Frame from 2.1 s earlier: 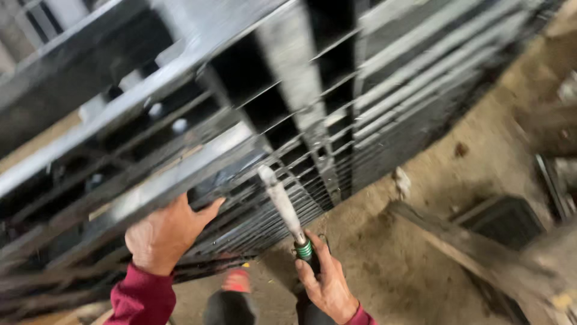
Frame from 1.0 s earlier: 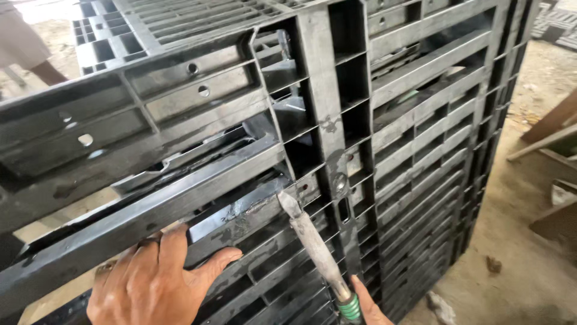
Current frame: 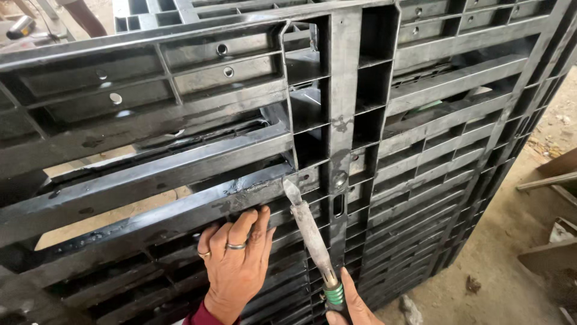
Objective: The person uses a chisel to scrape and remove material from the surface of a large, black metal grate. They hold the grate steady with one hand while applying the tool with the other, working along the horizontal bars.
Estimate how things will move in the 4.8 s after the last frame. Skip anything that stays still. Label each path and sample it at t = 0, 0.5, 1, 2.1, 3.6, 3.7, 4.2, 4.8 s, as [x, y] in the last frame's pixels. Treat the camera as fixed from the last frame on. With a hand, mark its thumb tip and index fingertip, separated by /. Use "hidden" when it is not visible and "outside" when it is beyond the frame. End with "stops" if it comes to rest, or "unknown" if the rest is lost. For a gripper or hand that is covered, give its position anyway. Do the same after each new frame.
soldering iron with chisel tip and green-black handle: [319, 255] [315, 251] [308, 236] [324, 241] [316, 232] [316, 233] stops
left hand: [272, 231]/[264, 209] [272, 229]/[252, 217] [271, 224]/[248, 210] [270, 228]/[247, 212] [265, 223]/[244, 207] stops
right hand: [330, 307]/[345, 273] [327, 305]/[340, 270] [324, 300]/[338, 269] [339, 296]/[342, 268] [322, 293]/[341, 254] [322, 294]/[341, 255] [321, 296]/[339, 261] [324, 291]/[343, 255]

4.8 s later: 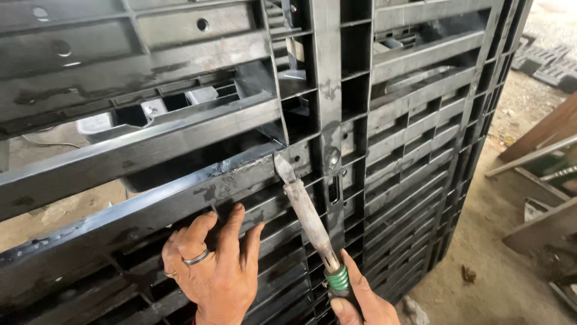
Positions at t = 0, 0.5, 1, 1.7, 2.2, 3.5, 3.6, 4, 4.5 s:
soldering iron with chisel tip and green-black handle: [317, 236] [307, 234] [314, 229] [303, 233] [309, 229] [322, 250] [322, 252] [329, 255] [341, 267]
left hand: [262, 223]/[239, 208] [261, 223]/[236, 209] [262, 223]/[222, 213] [252, 229]/[216, 216] [252, 227]/[217, 216] [257, 159]/[240, 139] [267, 152]/[248, 142] [284, 148]/[246, 163] [264, 203]/[253, 147]
right hand: [335, 292]/[347, 250] [331, 298]/[337, 248] [328, 290]/[343, 242] [320, 297]/[333, 252] [324, 291]/[335, 244] [332, 309]/[343, 270] [330, 312]/[344, 271] [337, 315]/[348, 276] [341, 320]/[349, 287]

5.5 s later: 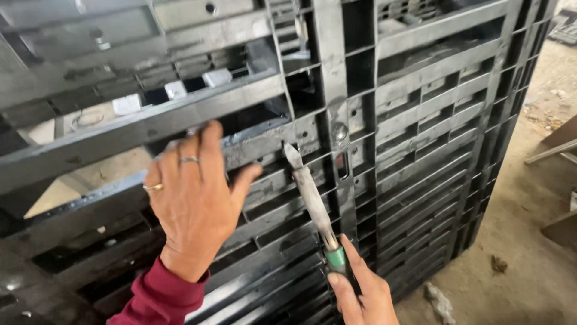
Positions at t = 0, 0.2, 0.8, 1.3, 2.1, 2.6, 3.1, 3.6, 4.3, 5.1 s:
soldering iron with chisel tip and green-black handle: [321, 219] [319, 219] [322, 206] [321, 204] [321, 206] [311, 211] [318, 218] [305, 227] [301, 232] [299, 229]
left hand: [257, 172]/[215, 131] [247, 168]/[210, 138] [240, 168]/[203, 140] [239, 165]/[203, 137] [240, 165]/[204, 136] [239, 165]/[202, 137] [240, 167]/[201, 136] [256, 212]/[201, 139] [253, 210]/[201, 140] [249, 207]/[198, 139]
right hand: [335, 281]/[344, 240] [331, 276]/[340, 237] [335, 263]/[347, 221] [336, 263]/[348, 219] [339, 267]/[352, 223] [330, 271]/[342, 219] [331, 280]/[346, 242] [321, 288]/[335, 243] [315, 293]/[331, 250] [314, 291]/[329, 246]

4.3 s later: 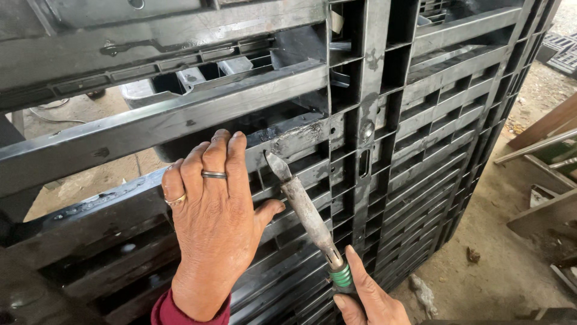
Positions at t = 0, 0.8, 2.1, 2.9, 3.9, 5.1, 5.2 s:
soldering iron with chisel tip and green-black handle: [319, 234] [319, 232] [331, 209] [326, 228] [324, 224] [332, 214] [336, 209]
right hand: [336, 295]/[351, 253] [338, 294]/[351, 248] [353, 274]/[365, 227] [344, 290]/[358, 243] [342, 285]/[356, 234] [353, 280]/[364, 224] [357, 274]/[366, 223]

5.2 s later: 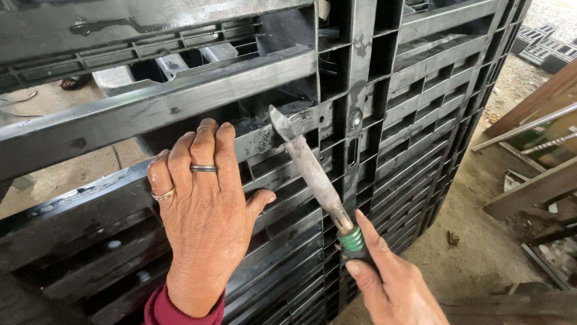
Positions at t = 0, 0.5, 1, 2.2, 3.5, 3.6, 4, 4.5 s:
soldering iron with chisel tip and green-black handle: [329, 199] [316, 217] [320, 212] [342, 200] [339, 199] [339, 205] [335, 214] [337, 211]
left hand: [274, 198]/[225, 127] [276, 200]/[231, 126] [278, 205]/[233, 124] [298, 190]/[278, 163] stops
right hand: [351, 262]/[358, 212] [335, 277]/[348, 231] [338, 270]/[353, 224] [355, 263]/[373, 212] [354, 263]/[364, 213] [353, 262]/[363, 214] [353, 273]/[361, 226] [352, 263]/[363, 217]

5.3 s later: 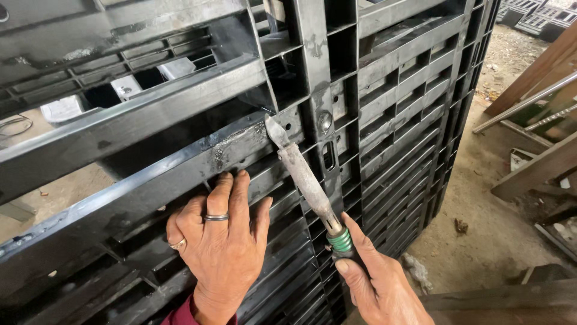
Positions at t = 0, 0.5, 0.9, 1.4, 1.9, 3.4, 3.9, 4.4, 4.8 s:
soldering iron with chisel tip and green-black handle: [319, 200] [322, 205] [321, 197] [317, 203] [336, 218] [343, 249] [326, 259] [339, 265] [333, 287]
right hand: [337, 260]/[345, 217] [346, 264]/[350, 220] [345, 259]/[349, 211] [343, 264]/[348, 212] [360, 281]/[362, 243] [352, 285]/[350, 256] [338, 292]/[335, 265] [358, 320]/[353, 283] outside/[344, 322]

